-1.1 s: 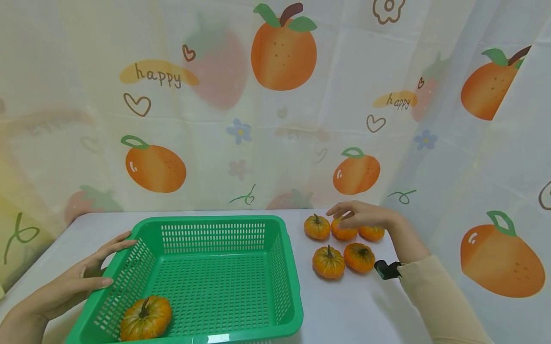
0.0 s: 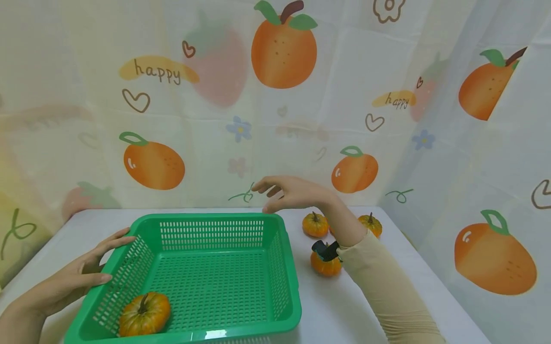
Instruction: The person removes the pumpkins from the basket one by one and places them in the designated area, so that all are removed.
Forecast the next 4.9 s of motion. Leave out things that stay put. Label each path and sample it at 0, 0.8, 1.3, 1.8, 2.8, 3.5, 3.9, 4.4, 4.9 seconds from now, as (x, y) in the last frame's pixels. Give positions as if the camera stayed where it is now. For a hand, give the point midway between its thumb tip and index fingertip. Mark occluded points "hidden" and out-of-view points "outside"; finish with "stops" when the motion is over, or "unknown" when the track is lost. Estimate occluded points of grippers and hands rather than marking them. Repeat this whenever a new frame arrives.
small orange pumpkin: (145, 315) (145, 315) (145, 315) (145, 315) (145, 315) (144, 315) (143, 314) (150, 306) (156, 291)
right hand: (252, 200) (185, 220) (150, 252) (136, 281) (138, 300) (142, 308) (141, 310) (148, 299) (153, 286)

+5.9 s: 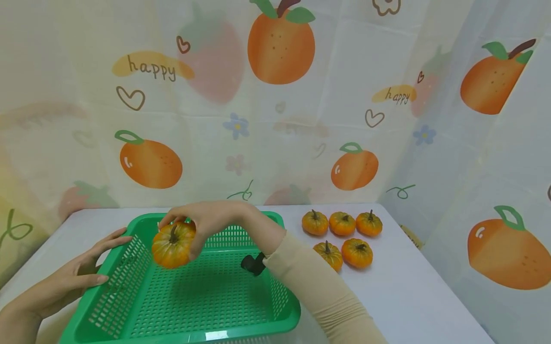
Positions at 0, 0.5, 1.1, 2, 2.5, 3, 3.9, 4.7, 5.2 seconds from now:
small orange pumpkin: (175, 246) (201, 227) (235, 214) (295, 212) (324, 216) (353, 221) (383, 232) (390, 249) (389, 251)
right hand: (170, 242) (195, 224) (228, 212) (289, 210) (319, 214) (346, 220) (377, 230) (385, 246) (383, 248)

